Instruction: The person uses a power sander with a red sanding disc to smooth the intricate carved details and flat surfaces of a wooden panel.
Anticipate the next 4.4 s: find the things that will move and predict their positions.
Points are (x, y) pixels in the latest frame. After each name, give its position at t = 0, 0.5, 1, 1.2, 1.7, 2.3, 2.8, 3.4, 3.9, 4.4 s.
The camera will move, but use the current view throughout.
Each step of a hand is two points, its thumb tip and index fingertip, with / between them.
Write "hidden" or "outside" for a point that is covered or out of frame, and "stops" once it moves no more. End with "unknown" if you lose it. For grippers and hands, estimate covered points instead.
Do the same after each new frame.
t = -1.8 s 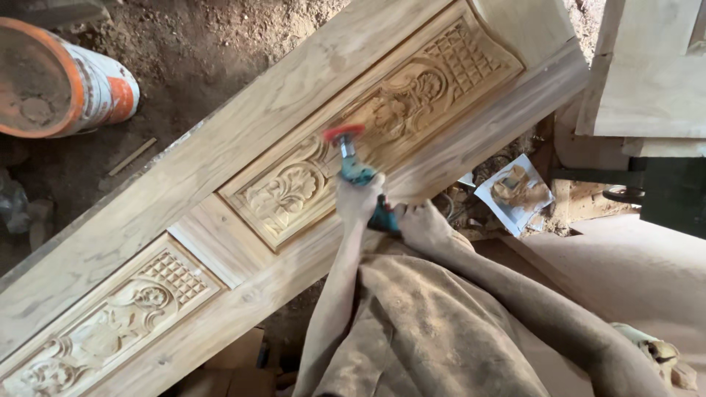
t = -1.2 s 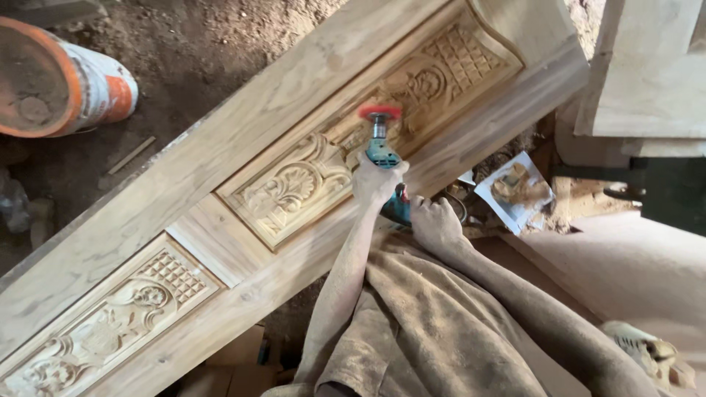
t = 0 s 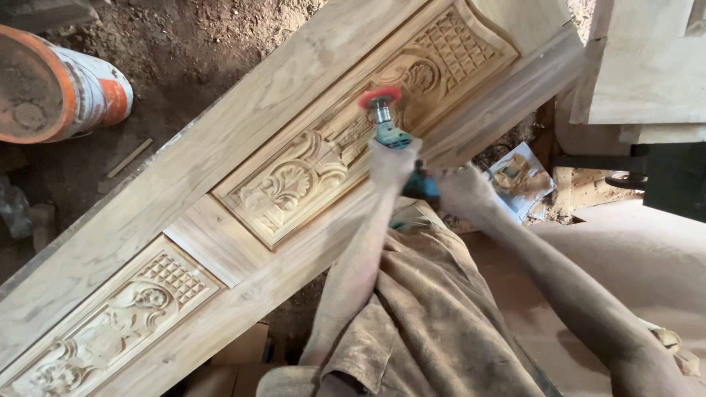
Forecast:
teal power sander with red disc: (395, 142) (405, 137) (406, 137) (402, 153) (408, 153) (362, 171) (382, 167) (353, 176) (376, 141) (353, 157)
left hand: (422, 136)/(383, 138) (428, 131)/(393, 138) (427, 128)/(396, 142) (423, 144)/(389, 157) (433, 150)/(400, 154) (386, 168)/(360, 165) (404, 169)/(377, 167) (376, 175)/(352, 172) (395, 140)/(367, 138) (377, 151)/(345, 153)
right hand: (442, 198)/(443, 173) (470, 177)/(465, 163) (471, 167)/(467, 155) (469, 181)/(464, 167) (460, 199)/(458, 181) (411, 209)/(409, 205) (417, 220)/(418, 211) (388, 217)/(391, 213) (418, 189)/(416, 179) (408, 195)/(405, 187)

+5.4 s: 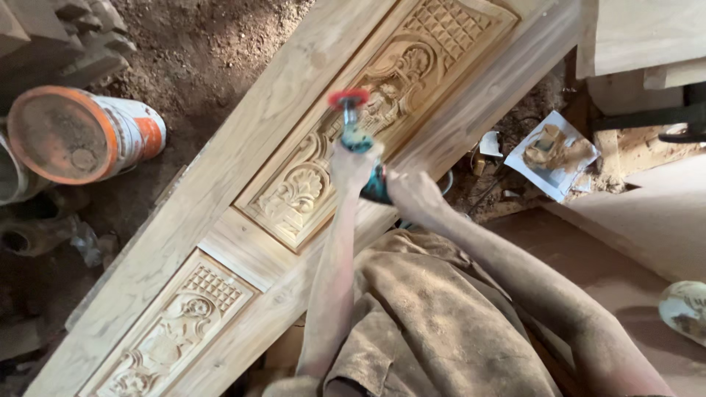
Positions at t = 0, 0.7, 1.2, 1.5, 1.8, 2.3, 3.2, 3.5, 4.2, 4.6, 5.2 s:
teal power sander with red disc: (359, 146) (363, 145) (373, 123) (360, 136) (343, 153) (313, 198) (331, 196) (306, 206) (326, 203) (316, 227) (303, 243)
left hand: (380, 145)/(344, 137) (383, 140)/(354, 143) (397, 121)/(360, 124) (382, 129)/(348, 132) (364, 145)/(332, 151) (329, 186)/(303, 196) (346, 189)/(320, 192) (323, 198)/(298, 206) (342, 201)/(319, 205) (332, 223)/(312, 226) (316, 235)/(300, 245)
right hand: (409, 191)/(403, 185) (418, 183)/(413, 171) (429, 174)/(423, 154) (417, 180)/(410, 165) (401, 191)/(394, 177) (365, 218)/(362, 208) (382, 225)/(380, 213) (360, 225)/(352, 212) (374, 243)/(370, 228) (373, 267)/(365, 242) (359, 260)/(352, 248)

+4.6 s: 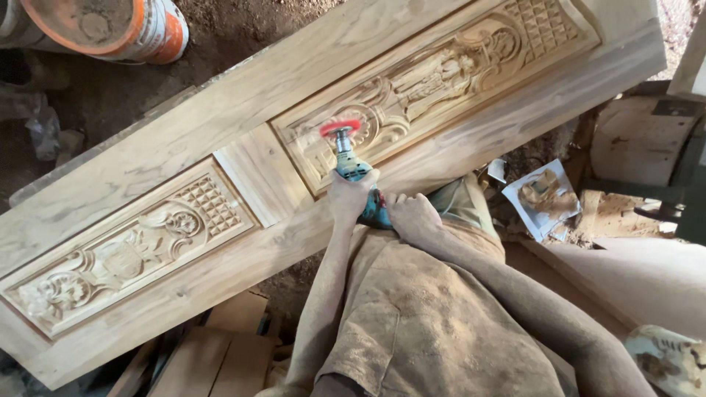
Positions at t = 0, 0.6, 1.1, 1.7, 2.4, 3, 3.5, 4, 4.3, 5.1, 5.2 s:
teal power sander with red disc: (354, 174) (335, 186) (377, 146) (461, 99) (467, 100) (454, 105) (471, 111) (482, 114) (463, 123) (484, 150) (467, 162)
left hand: (377, 172)/(346, 174) (354, 180)/(325, 190) (398, 144)/(380, 148) (486, 106)/(442, 101) (495, 104)/(445, 95) (487, 106)/(438, 110) (501, 109)/(449, 109) (516, 116)/(468, 116) (499, 118)/(457, 120) (520, 147)/(484, 146) (497, 157)/(455, 153)
right hand: (399, 232)/(399, 205) (391, 219)/(386, 206) (419, 215)/(424, 183) (494, 164)/(496, 151) (500, 161)/(500, 143) (496, 162)/(499, 147) (509, 169)/(512, 154) (514, 177)/(514, 146) (493, 175)/(496, 165) (534, 200)/(531, 184) (520, 202)/(516, 191)

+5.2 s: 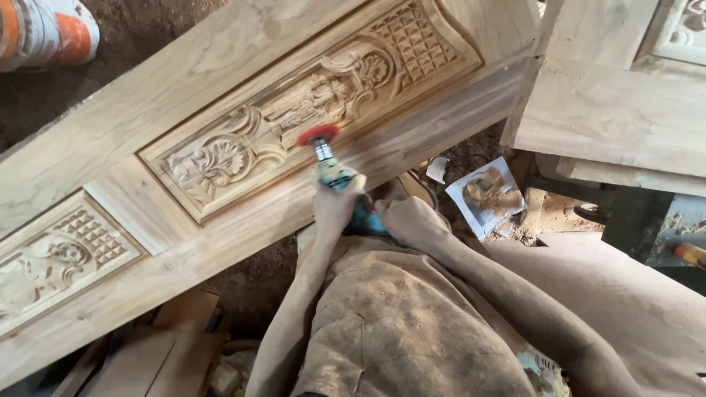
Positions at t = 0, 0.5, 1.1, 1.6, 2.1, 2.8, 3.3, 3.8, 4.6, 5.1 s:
teal power sander with red disc: (341, 182) (380, 157) (387, 163) (382, 168) (410, 147) (378, 149) (398, 142) (390, 147) (392, 137) (401, 145)
left hand: (362, 179)/(334, 172) (402, 158)/(394, 153) (404, 158)/(391, 156) (398, 166)/(390, 162) (431, 154)/(402, 149) (401, 158)/(373, 161) (421, 143)/(402, 146) (414, 152)/(381, 157) (412, 135)/(387, 138) (418, 140)/(394, 139)
right hand: (391, 219)/(390, 209) (421, 202)/(426, 190) (436, 208)/(433, 194) (439, 214)/(436, 201) (446, 210)/(444, 182) (416, 202)/(419, 186) (428, 198)/(432, 186) (424, 202)/(430, 187) (433, 184)/(436, 170) (437, 185)/(440, 168)

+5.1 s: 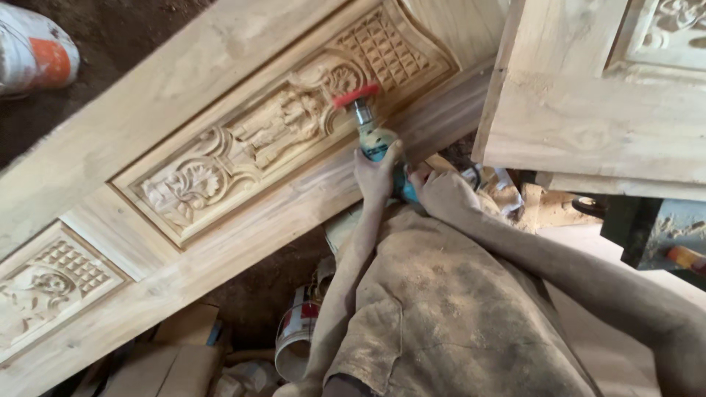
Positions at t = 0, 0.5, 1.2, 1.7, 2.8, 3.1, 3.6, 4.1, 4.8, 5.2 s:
teal power sander with red disc: (378, 149) (355, 164) (348, 135) (318, 155) (350, 131) (354, 133) (353, 135) (316, 157) (321, 151) (297, 166)
left hand: (394, 144)/(372, 143) (369, 160)/(354, 155) (369, 130)/(355, 129) (334, 148)/(323, 146) (369, 136)/(349, 128) (372, 139)/(359, 136) (370, 144)/(365, 136) (335, 158)/(331, 155) (339, 159)/(327, 156) (314, 169)/(312, 170)
right hand: (419, 186)/(420, 168) (412, 192)/(413, 178) (398, 185)/(401, 171) (371, 194)/(371, 181) (378, 206)/(377, 192) (377, 204)/(383, 187) (359, 205)/(361, 199) (351, 207)/(354, 199) (352, 217)/(358, 197) (335, 219)/(340, 204)

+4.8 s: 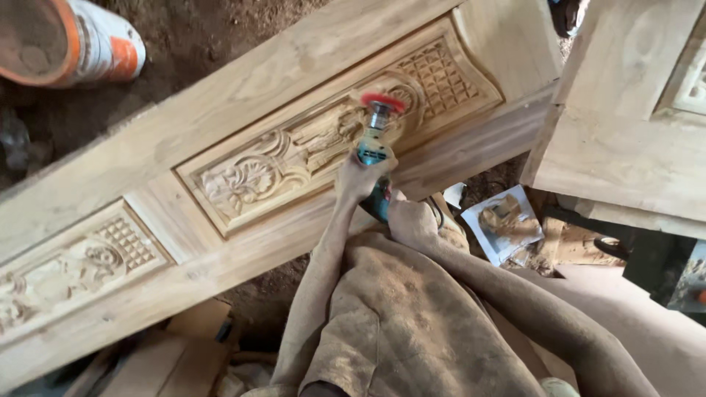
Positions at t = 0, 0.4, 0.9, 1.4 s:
teal power sander with red disc: (373, 154) (347, 167) (342, 158) (357, 153)
left hand: (393, 163)/(380, 160) (365, 171)/(361, 172) (354, 169)/(349, 163) (373, 163)/(362, 160)
right hand: (393, 223)/(401, 204) (376, 224)/(382, 209) (367, 214)/(373, 202) (372, 220)/(376, 205)

